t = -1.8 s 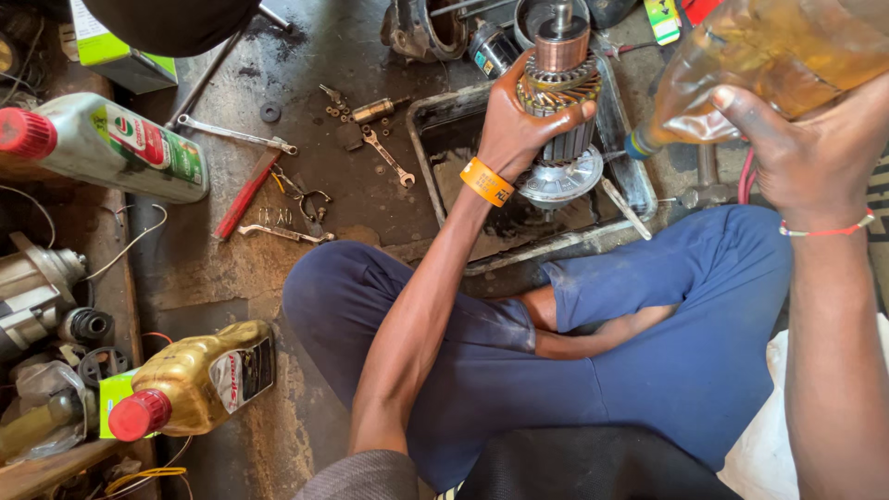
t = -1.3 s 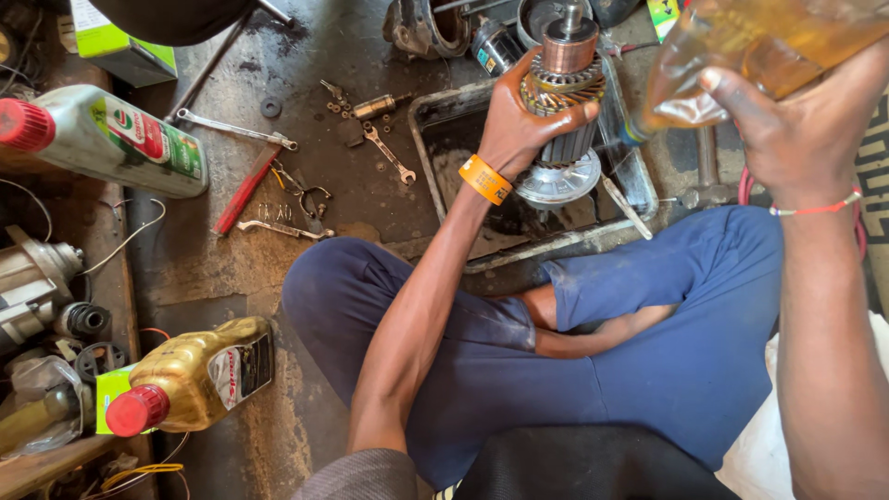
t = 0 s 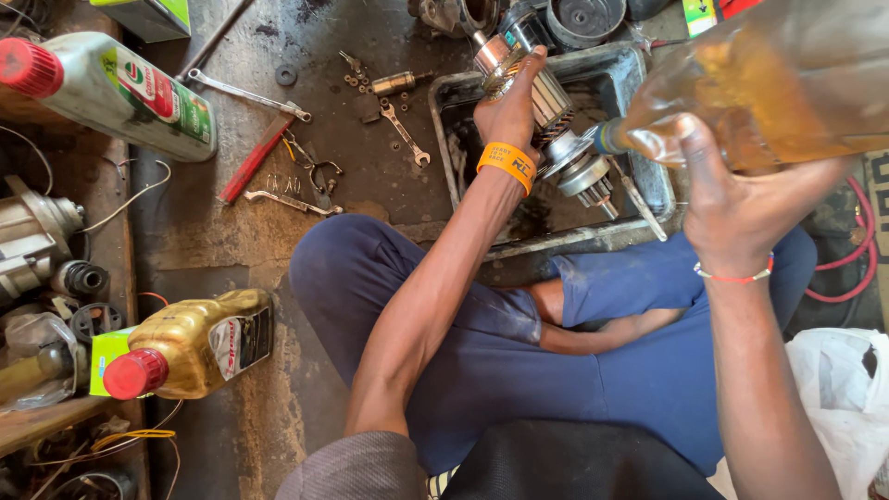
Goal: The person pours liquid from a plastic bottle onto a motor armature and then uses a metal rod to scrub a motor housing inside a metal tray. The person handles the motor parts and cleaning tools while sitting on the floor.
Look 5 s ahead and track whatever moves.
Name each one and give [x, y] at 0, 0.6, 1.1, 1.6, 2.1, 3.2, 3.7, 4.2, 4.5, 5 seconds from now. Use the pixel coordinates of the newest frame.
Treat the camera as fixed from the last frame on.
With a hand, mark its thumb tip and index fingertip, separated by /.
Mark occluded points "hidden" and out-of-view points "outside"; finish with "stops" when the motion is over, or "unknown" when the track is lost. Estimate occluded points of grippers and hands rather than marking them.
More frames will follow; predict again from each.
motor armature: [547, 118] [543, 119] [553, 116] [567, 122] [566, 121] [550, 117] [581, 120] [573, 129] [568, 127] [548, 112]
clear plastic bottle with blue cap: [764, 90] [764, 64] [804, 39] [829, 43] [822, 30] [824, 64] [868, 109] [861, 91] [855, 76] [823, 83]
left hand: [539, 53]/[533, 77] [526, 64]/[507, 107] [517, 49]/[558, 54] [513, 55]/[579, 62] [526, 62]/[550, 60] [532, 69]/[526, 95] [539, 68]/[580, 73] [542, 84]/[547, 98] [555, 83]/[513, 117] [539, 67]/[488, 102]
right hand: [690, 138]/[816, 99] [688, 125]/[814, 72] [798, 67]/[788, 53] [777, 52]/[811, 3] [773, 47]/[809, 5] [795, 72]/[841, 29] [881, 138]/[849, 117] unknown

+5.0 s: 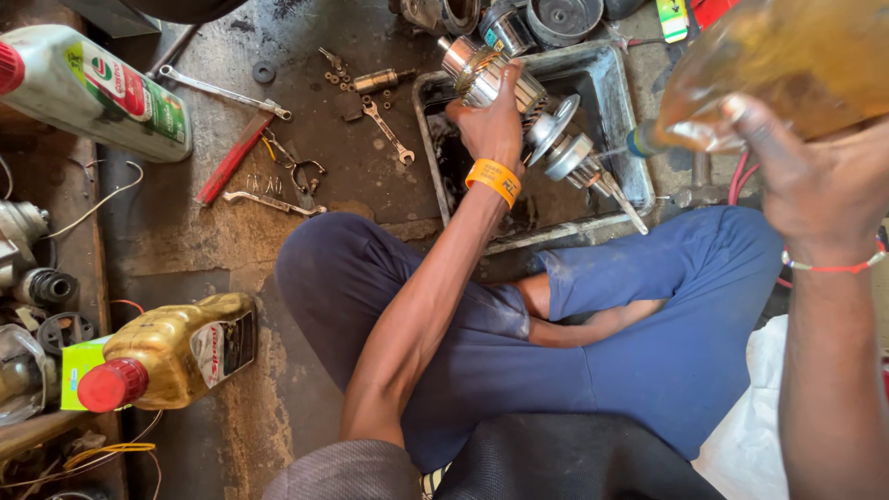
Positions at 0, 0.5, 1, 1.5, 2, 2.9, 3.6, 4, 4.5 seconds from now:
motor armature: [528, 108] [535, 96] [531, 100] [511, 106] [544, 101] [549, 129] [561, 138] [537, 120] [524, 113]
clear plastic bottle with blue cap: [785, 72] [790, 72] [774, 85] [750, 109] [777, 107] [802, 77] [775, 87] [782, 101] [780, 96]
left hand: [519, 64]/[468, 100] [504, 51]/[515, 49] [496, 56]/[507, 53] [488, 64]/[444, 92] [517, 56]/[520, 47] [514, 72]/[536, 86] [527, 79]/[554, 90] [489, 71]/[526, 76] [495, 70]/[501, 71]
right hand: [744, 98]/[762, 73] [766, 90]/[777, 59] [738, 109]/[773, 70] [682, 164]/[782, 118] [752, 138]/[822, 96] [810, 101]/[794, 99] [746, 105]/[771, 77] [793, 118]/[813, 84] [776, 119]/[766, 109]

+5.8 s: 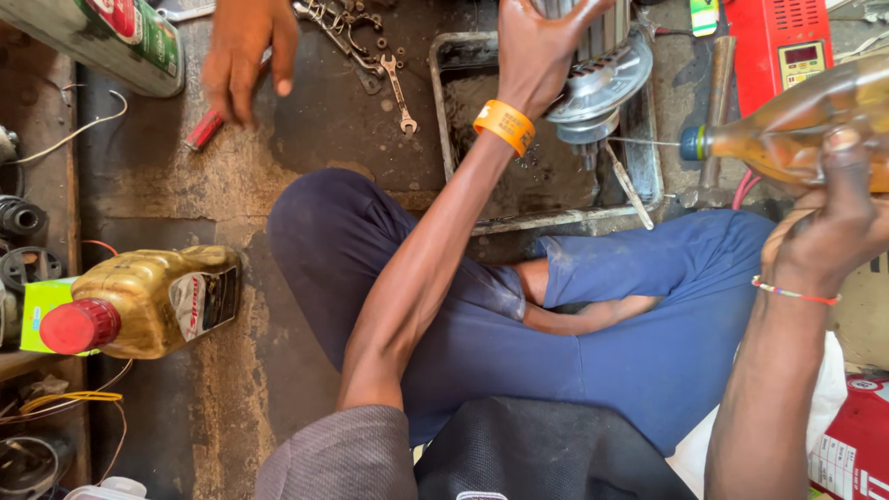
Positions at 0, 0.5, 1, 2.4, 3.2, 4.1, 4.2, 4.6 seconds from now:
motor armature: [594, 56] [593, 52] [591, 55] [615, 56] [611, 74] [624, 77] stops
clear plastic bottle with blue cap: [820, 128] [819, 128] [845, 81] outside outside outside outside outside
left hand: outside outside [636, 3]/outside [665, 84]/outside [641, 110]/[651, 5] [648, 114]/[641, 13] [648, 116]/[643, 14] [647, 122]/[646, 22]
right hand: [836, 145]/[848, 120] [795, 141]/[829, 109] [876, 88]/[860, 67] outside outside outside outside outside

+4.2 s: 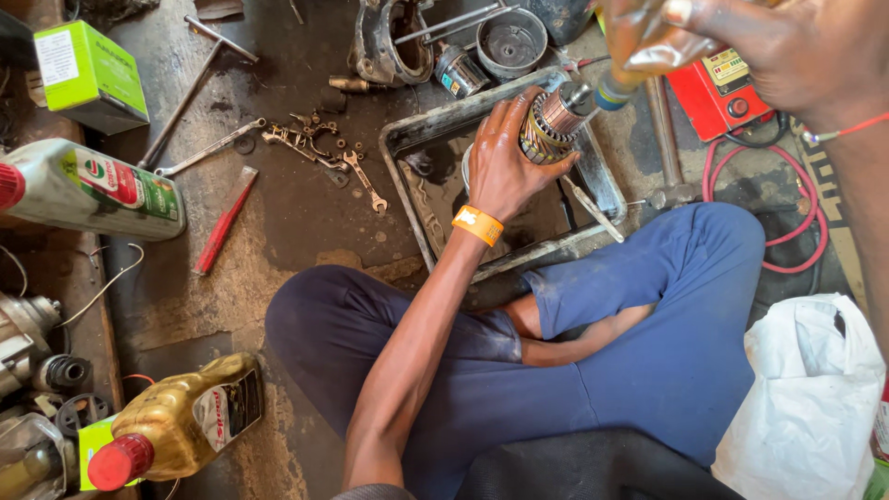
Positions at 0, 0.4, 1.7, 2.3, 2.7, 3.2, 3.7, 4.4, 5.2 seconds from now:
motor armature: [542, 136] [545, 138] [522, 150] [504, 143] [508, 153] [519, 128] [512, 92] [485, 85] [306, 141]
clear plastic bottle with blue cap: [660, 28] [647, 13] outside outside [682, 0] [700, 84] [690, 115] [680, 129] [650, 146]
left hand: [575, 161]/[536, 86] [575, 166]/[541, 91] [538, 120]/[508, 93] [506, 110]/[494, 93] [534, 123]/[499, 101] [551, 121]/[512, 85] [544, 94]/[474, 44] [514, 74]/[448, 38] [251, 82]/[224, 80]
right hand: [702, 24]/[689, 22] [693, 7]/outside outside/[694, 0] outside outside/[675, 5] [721, 84]/[719, 66] [708, 122]/[691, 115] [703, 135]/[678, 127] [668, 142]/[646, 136]

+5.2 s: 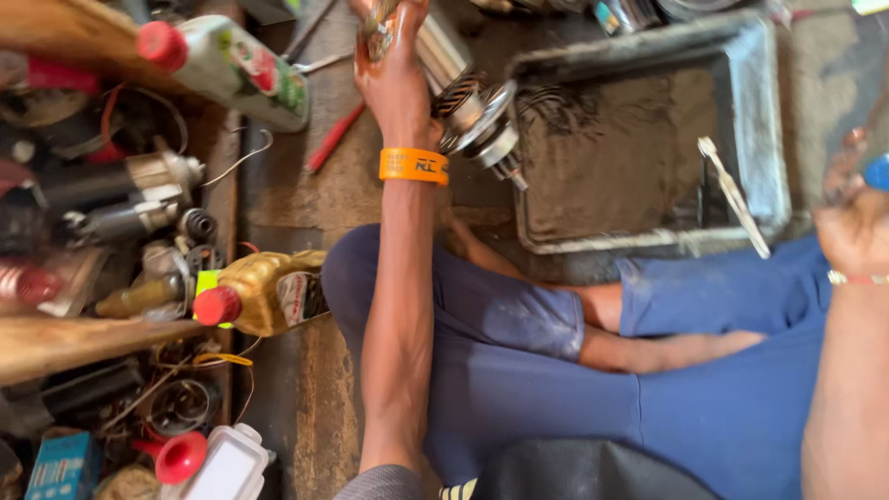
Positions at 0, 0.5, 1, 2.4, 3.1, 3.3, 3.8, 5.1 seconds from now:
motor armature: [442, 76] [391, 126] [390, 137] stops
clear plastic bottle with blue cap: [872, 160] outside [858, 121] outside stops
metal motor housing with long bolts: outside outside outside [604, 40] [628, 144] [624, 150] [633, 158] [608, 126]
white toothbrush-like scrubbing rod: [733, 197] [733, 197] [733, 197] [733, 197] [715, 225] [710, 231] [698, 197] [696, 173]
left hand: [407, 9]/[387, 3] [375, 76]/[353, 96] [376, 84]/[348, 108] [556, 7]/outside [608, 127]/[586, 103] [618, 133]/[579, 116] [650, 151]/[647, 122] [649, 138]/[568, 110]
right hand: outside/[873, 145] outside/[841, 110] outside/[850, 126] [812, 151]/[780, 142] [688, 132]/[674, 134] [684, 136]/[680, 122] [682, 220]/[703, 189] [708, 202]/[712, 184]

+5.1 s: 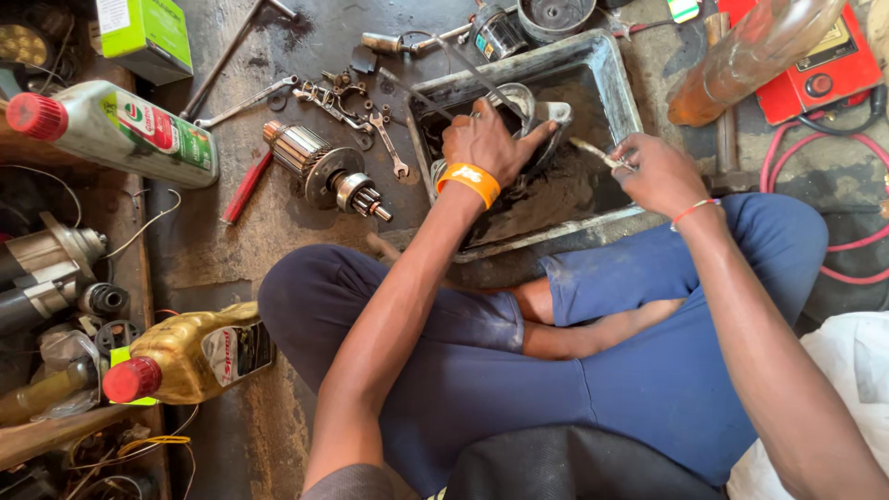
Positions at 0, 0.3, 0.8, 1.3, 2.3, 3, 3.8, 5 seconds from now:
metal motor housing with long bolts: [517, 125] [520, 123] [556, 121] [565, 158] [518, 121] [517, 112] [529, 111] [535, 110]
white toothbrush-like scrubbing rod: [601, 156] [594, 158] [608, 164] [603, 162] [593, 159] [557, 139] [554, 145] hidden
left hand: [552, 129]/[478, 116] [516, 177]/[474, 122] [507, 144]/[522, 111] [519, 175]/[548, 136] [500, 145]/[467, 120] [500, 125]/[469, 91] [536, 151]/[478, 108] [532, 130]/[530, 81]
right hand: [616, 178]/[615, 162] [609, 175]/[613, 160] [608, 175]/[613, 163] [614, 172]/[613, 152] [605, 180]/[602, 163] [584, 160]/[579, 148] [586, 159]/[567, 141] [575, 166]/[571, 154]

